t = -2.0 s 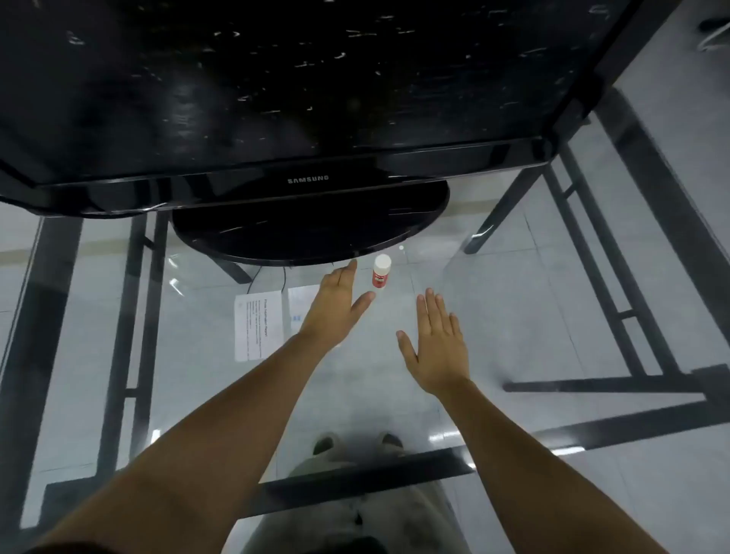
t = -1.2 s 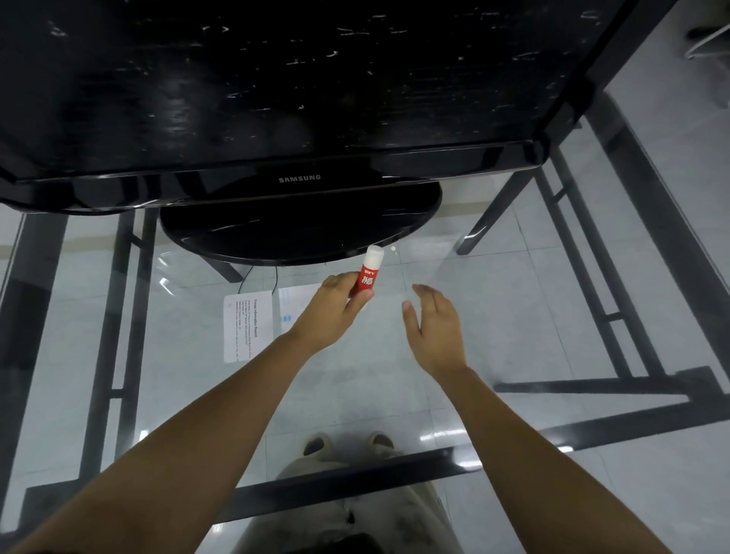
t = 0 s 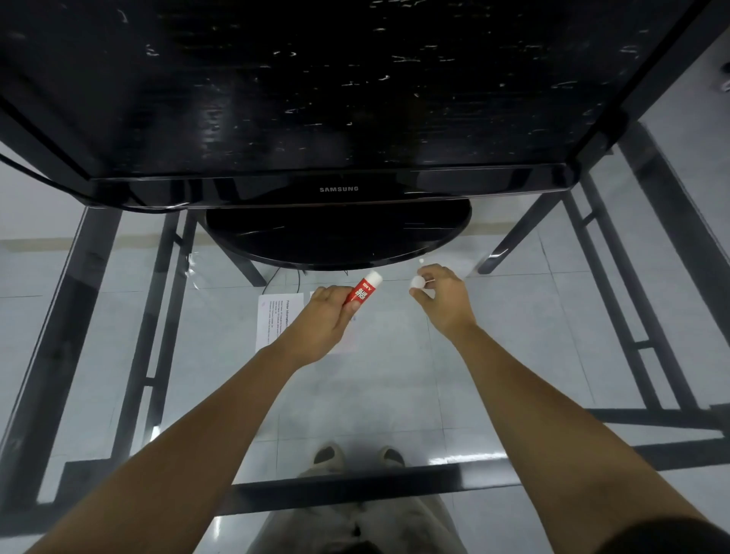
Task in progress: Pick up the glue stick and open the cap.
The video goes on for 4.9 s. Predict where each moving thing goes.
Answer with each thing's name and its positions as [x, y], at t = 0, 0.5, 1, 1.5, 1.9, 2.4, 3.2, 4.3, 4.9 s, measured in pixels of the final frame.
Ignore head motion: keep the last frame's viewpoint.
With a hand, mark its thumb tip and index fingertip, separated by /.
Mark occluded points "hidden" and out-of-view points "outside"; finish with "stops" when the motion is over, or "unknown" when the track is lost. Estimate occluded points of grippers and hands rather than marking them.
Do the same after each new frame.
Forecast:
red and white glue stick: [362, 291] [355, 291] [367, 278] [373, 282] [371, 284] [385, 296] [379, 299] [374, 302] [374, 295]
left hand: [355, 301]/[355, 292] [350, 300]/[348, 289] [364, 293]/[370, 281] [359, 306]/[357, 291] [349, 301]/[353, 291] [354, 304]/[367, 313] [355, 319]/[355, 314] [354, 323]/[351, 318] [354, 318]/[349, 314]
right hand: [413, 290]/[419, 273] [411, 294]/[426, 263] [383, 263]/[379, 267] [385, 262]/[381, 284] [377, 264]/[374, 284] [391, 275]/[386, 302] [385, 279]/[379, 307] [377, 281]/[373, 300] [376, 274]/[370, 289]

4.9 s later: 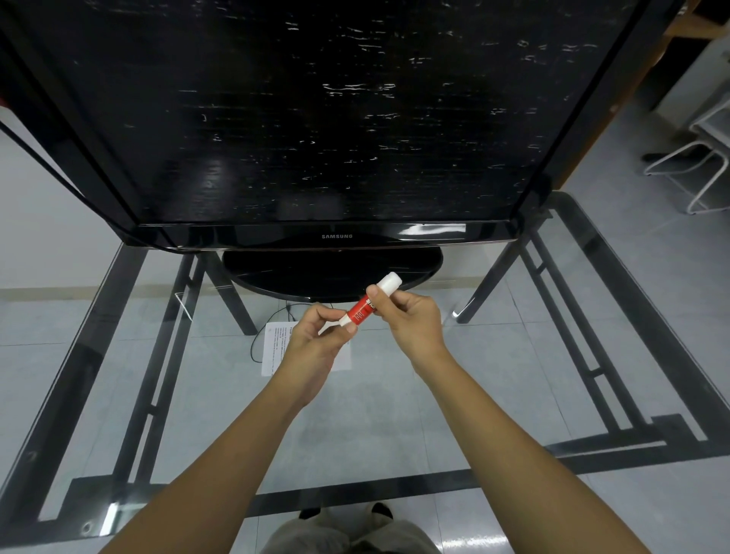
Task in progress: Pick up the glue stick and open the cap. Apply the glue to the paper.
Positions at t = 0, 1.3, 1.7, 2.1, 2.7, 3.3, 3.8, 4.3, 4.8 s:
red and white glue stick: [368, 303] [362, 301] [342, 300] [313, 305] [295, 314] [311, 345] [312, 360] [310, 354] [318, 358]
white paper with blue marks: [342, 358] [342, 358] [342, 358] [342, 358] [331, 339] [349, 361] stops
left hand: [353, 322]/[349, 319] [351, 318]/[344, 305] [331, 316]/[335, 309] [301, 323]/[305, 317] [284, 333]/[287, 327] [302, 361]/[302, 349] [293, 354]/[297, 346] [321, 356]/[315, 347] [331, 365]/[327, 352]
right hand: [370, 286]/[365, 299] [363, 287]/[361, 300] [352, 301]/[357, 290] [338, 351]/[353, 332] [333, 365]/[342, 343] [351, 381]/[359, 345] [363, 375]/[361, 345] stops

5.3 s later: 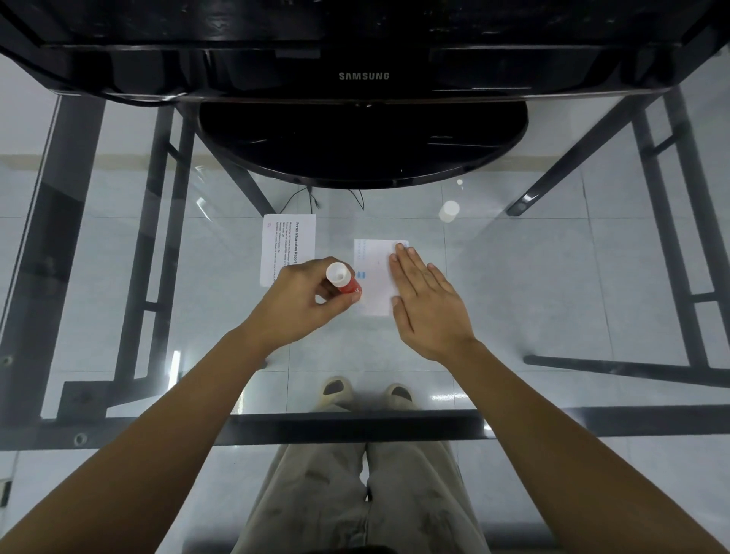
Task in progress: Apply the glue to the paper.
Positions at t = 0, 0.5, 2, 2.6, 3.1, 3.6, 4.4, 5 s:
red and white glue stick: [344, 281] [366, 285] [360, 239] [363, 225] [380, 231] [390, 225] [400, 228] [387, 234]
left hand: [358, 295]/[352, 276] [375, 301]/[368, 284] [373, 257]/[365, 245] [375, 241]/[368, 231] [387, 246]/[378, 238] [397, 242]/[392, 230] [404, 243]/[400, 232] [396, 251]/[391, 240]
right hand: [393, 294]/[395, 253] [392, 294]/[395, 254] [393, 295]/[394, 259] [392, 297]/[397, 264] [393, 301]/[401, 275] stops

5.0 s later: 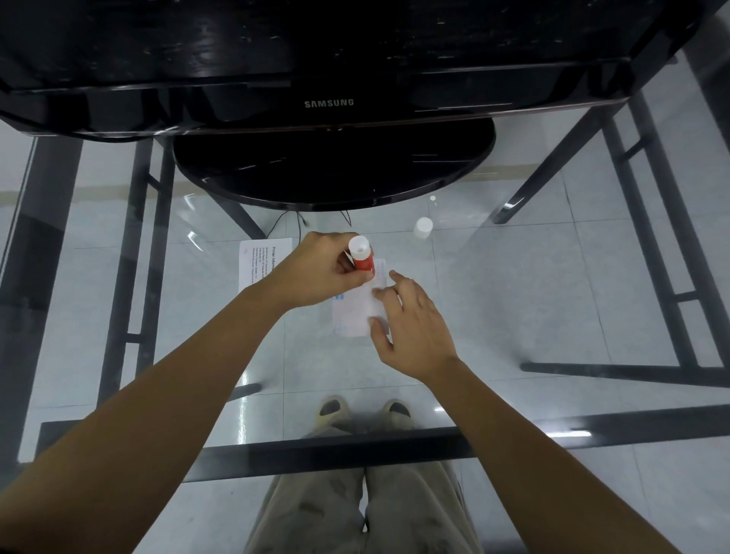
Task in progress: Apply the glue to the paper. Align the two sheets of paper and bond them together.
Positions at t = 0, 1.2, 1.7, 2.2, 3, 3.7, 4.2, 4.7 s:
red and white glue stick: [362, 255] [331, 255] [349, 263] [375, 294] [332, 262] [403, 210] stops
white paper with black printed text: [261, 263] [261, 263] [261, 263] [261, 263] [261, 263] [261, 263] [261, 263] [249, 281]
left hand: [371, 272]/[365, 260] [345, 271]/[339, 259] [364, 284]/[358, 273] [382, 311]/[382, 296] [331, 260]/[312, 278] [406, 224]/[402, 201] [334, 247]/[329, 218] [257, 309]/[248, 284]
right hand: [371, 320]/[380, 296] [382, 324]/[378, 274] [381, 326]/[378, 272] [380, 326]/[379, 271] [392, 303]/[400, 258] [411, 300]/[434, 256] [400, 300]/[423, 266] [352, 324]/[389, 293]

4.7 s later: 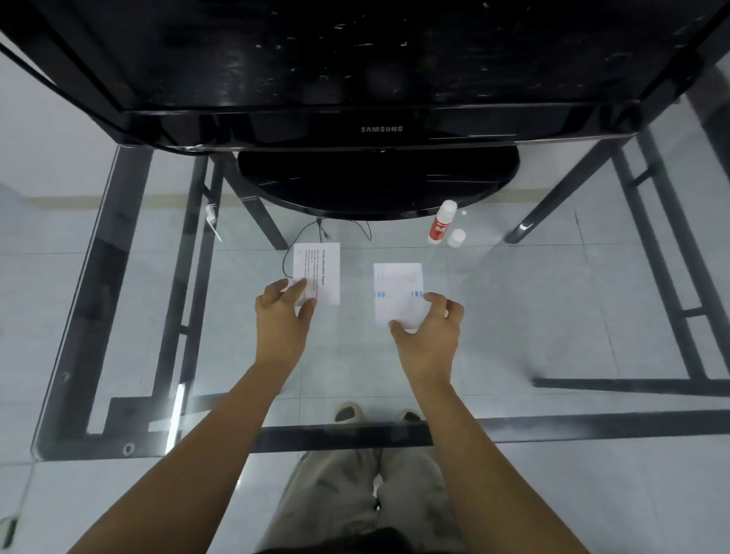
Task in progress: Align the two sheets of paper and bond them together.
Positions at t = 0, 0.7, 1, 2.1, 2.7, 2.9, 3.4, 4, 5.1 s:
white paper with blue marks: [399, 295] [443, 285] [451, 274] [401, 279] [392, 275] [389, 271] [386, 273] [386, 275] [386, 281]
white paper with black printed text: [316, 273] [377, 284] [389, 283] hidden hidden hidden hidden hidden hidden
left hand: [308, 303]/[300, 281] [372, 316]/[370, 296] [384, 316]/[380, 295] [380, 264]/[382, 274] [368, 268]/[366, 265] [366, 267]/[362, 257] [366, 267]/[360, 258] [364, 264]/[358, 259] [364, 270]/[358, 264]
right hand: [393, 320]/[427, 293] [443, 313]/[451, 295] [448, 308]/[454, 288] [434, 278]/[451, 269] [411, 263]/[416, 255] [409, 261]/[413, 257] [407, 260]/[412, 259] [408, 259]/[411, 260] [398, 273]/[406, 254]

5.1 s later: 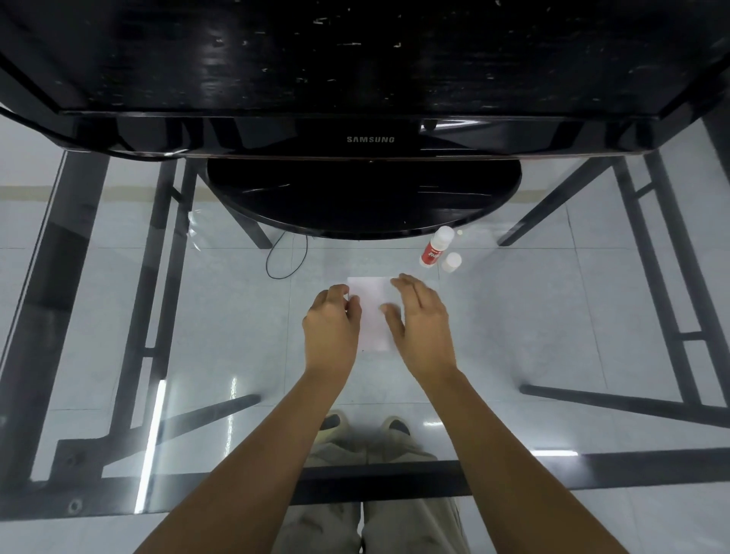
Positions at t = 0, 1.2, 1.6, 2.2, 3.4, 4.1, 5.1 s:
left hand: [349, 297]/[342, 288] [337, 370]/[340, 333] [379, 378]/[368, 325] [362, 393]/[356, 340] [373, 376]/[364, 326] [350, 343]/[353, 300] [359, 329]/[357, 289]
right hand: [386, 301]/[395, 278] [381, 326]/[387, 287] stops

